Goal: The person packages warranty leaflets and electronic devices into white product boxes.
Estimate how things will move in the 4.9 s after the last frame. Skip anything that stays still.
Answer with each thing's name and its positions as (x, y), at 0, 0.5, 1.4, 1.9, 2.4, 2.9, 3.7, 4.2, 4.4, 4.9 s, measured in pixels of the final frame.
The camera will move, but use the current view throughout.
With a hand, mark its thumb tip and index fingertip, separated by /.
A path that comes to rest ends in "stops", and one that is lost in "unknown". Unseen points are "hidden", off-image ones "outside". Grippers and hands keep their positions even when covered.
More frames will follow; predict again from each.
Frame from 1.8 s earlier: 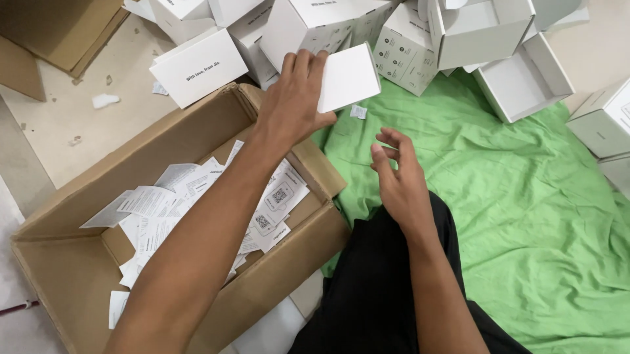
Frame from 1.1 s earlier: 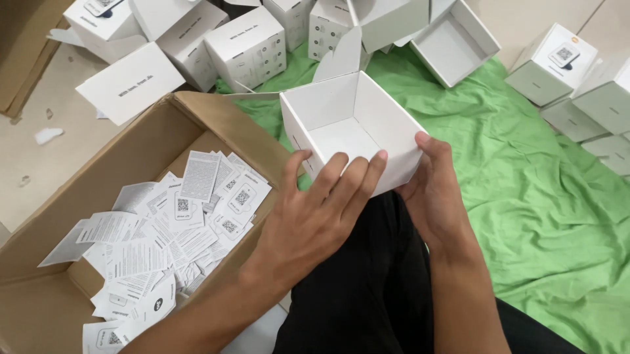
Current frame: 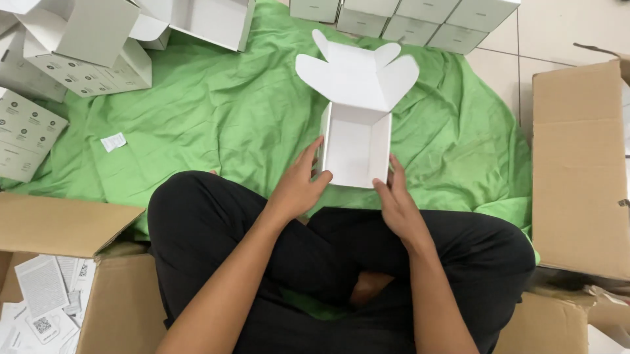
white product box with hinged lid: (355, 143) (353, 154) (327, 153) stops
JioVoiceBox QR code leaflet: hidden hidden hidden hidden hidden hidden outside (20, 300) stops
left hand: (328, 173)/(319, 134) (327, 178)/(318, 149) (261, 164)/(229, 119) outside outside (53, 328)/outside outside outside outside outside
right hand: (377, 182)/(388, 156) (377, 177)/(385, 154) (328, 155)/(334, 124) (57, 253)/(20, 209) (15, 343)/outside (26, 313)/(5, 299) (9, 338)/outside (40, 295)/(25, 253) (39, 296)/(22, 260) (39, 296)/(23, 263)

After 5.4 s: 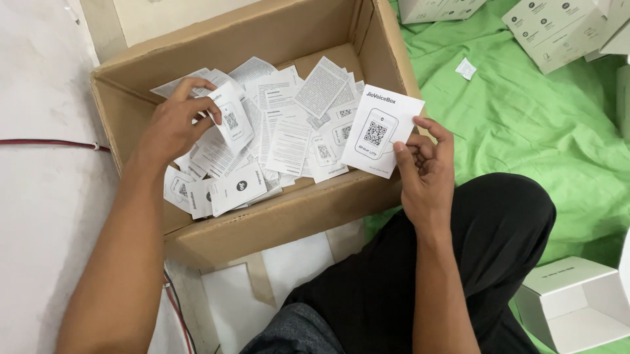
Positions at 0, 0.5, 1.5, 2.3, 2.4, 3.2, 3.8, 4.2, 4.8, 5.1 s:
JioVoiceBox QR code leaflet: (382, 132) (381, 131) (377, 132) (380, 134) (381, 134) (480, 146) outside outside outside hidden
Jio logo warranty leaflet: hidden hidden (210, 124) (225, 119) (243, 117) (407, 151) (545, 250) (595, 329) (561, 331) (561, 329)
QR code leaflet with text on back: (230, 118) (239, 100) stops
QR code leaflet with text on back: hidden (219, 147) (257, 121) stops
left hand: (213, 123)/(215, 121) (231, 167)/(199, 115) (221, 151)/(195, 118) (208, 124)/(215, 118) (227, 123)/(234, 120) (413, 125)/(443, 103) (611, 273)/(628, 235) outside outside/(614, 345) outside/(609, 342)
right hand: (397, 146)/(417, 120) (395, 145)/(414, 119) (392, 145)/(409, 122) (395, 148)/(412, 125) (395, 149)/(413, 125) (446, 183)/(475, 159) (607, 308)/outside outside outside outside

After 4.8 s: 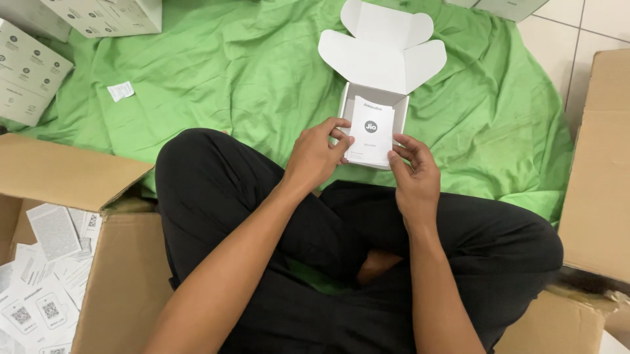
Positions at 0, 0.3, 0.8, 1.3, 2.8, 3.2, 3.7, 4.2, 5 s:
white cardboard insert with slot: hidden hidden hidden hidden outside outside outside (539, 220) (397, 163)
left hand: (351, 140)/(349, 127) (355, 139)/(353, 125) (368, 143)/(368, 121) (413, 157)/(402, 100) outside outside outside (522, 230)/(520, 163) (370, 162)/(360, 158)
right hand: (391, 155)/(397, 138) (389, 151)/(393, 139) (388, 152)/(393, 138) (442, 152)/(490, 120) outside outside outside (584, 260)/(589, 231) (438, 158)/(459, 127)

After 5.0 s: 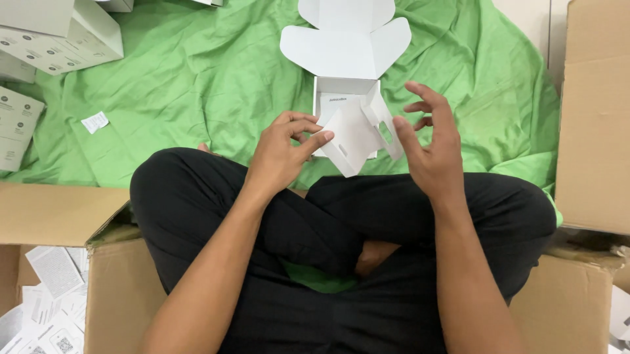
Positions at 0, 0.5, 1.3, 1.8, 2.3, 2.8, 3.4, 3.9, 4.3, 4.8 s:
white cardboard insert with slot: (358, 133) (346, 117) (343, 108) (339, 115) (341, 111) (341, 111) (340, 110) (344, 109) (337, 109) (337, 109)
left hand: (332, 136)/(324, 135) (319, 122)/(317, 131) (318, 130)/(313, 130) (316, 135)/(308, 123) (327, 145)/(314, 141) (336, 145)/(314, 138) (335, 144)/(317, 138) (339, 143)/(325, 132) (421, 147)/(413, 119) outside
right hand: (395, 121)/(410, 86) (355, 155)/(360, 130) (357, 136)/(358, 116) (354, 141)/(354, 127) (351, 139)/(356, 130) (354, 138)/(358, 117) (354, 138)/(360, 123) (363, 131)/(372, 110) (473, 119)/(514, 84) outside

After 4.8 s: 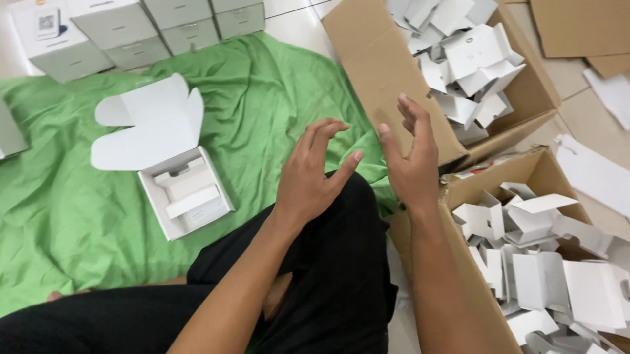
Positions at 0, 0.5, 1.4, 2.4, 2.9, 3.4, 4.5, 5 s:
white cardboard insert with round holes: (455, 106) (455, 106) (482, 78) (172, 179) (143, 195) (157, 179) (147, 263) (155, 230)
left hand: (359, 155)/(344, 125) (432, 144)/(418, 111) (424, 137)/(410, 112) (98, 196)/(125, 178) (83, 215)/(115, 202) (70, 218)/(107, 199) (121, 246)/(127, 214) (125, 279)/(95, 210)
right hand: (385, 128)/(402, 98) (439, 117)/(443, 100) (493, 97)/(485, 85) (237, 154)/(242, 129) (177, 210)/(184, 162) (179, 216)/(196, 162) (177, 248)/(164, 209) (196, 207)/(186, 179)

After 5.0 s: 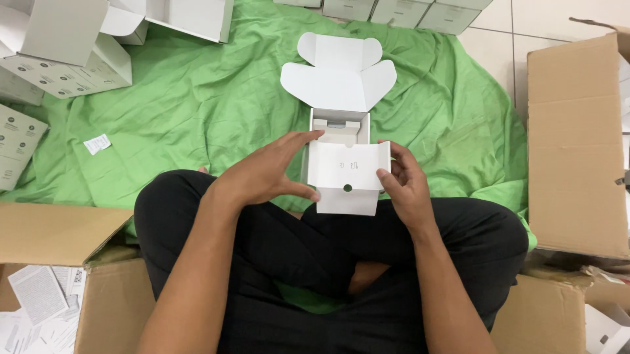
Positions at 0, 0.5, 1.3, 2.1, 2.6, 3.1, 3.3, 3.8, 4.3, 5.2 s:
white product box with hinged lid: (339, 136) (339, 136) (339, 136) (339, 136) (339, 136) (339, 136) (339, 136) (340, 150) (339, 160) (343, 157)
white cardboard insert with round holes: (348, 174) (357, 138) (343, 141) (339, 141) (339, 135) (337, 141) (338, 141) (340, 147) (340, 147) hidden
left hand: (318, 202)/(321, 132) (335, 148)/(330, 99) (321, 159)/(324, 112) (316, 161)/(317, 128) (311, 149)/(317, 120) (319, 156)/(317, 124) (327, 152)/(313, 119) (327, 119)/(289, 95) (302, 96)/(316, 108) (310, 159)/(317, 112)
right hand: (379, 172)/(381, 144) (392, 126)/(385, 105) (359, 141)/(374, 113) (352, 163)/(358, 140) (351, 155)/(355, 137) (351, 161)/(357, 139) (349, 157)/(362, 131) (382, 118)/(382, 106) (395, 115)/(375, 118) (417, 119)/(375, 120)

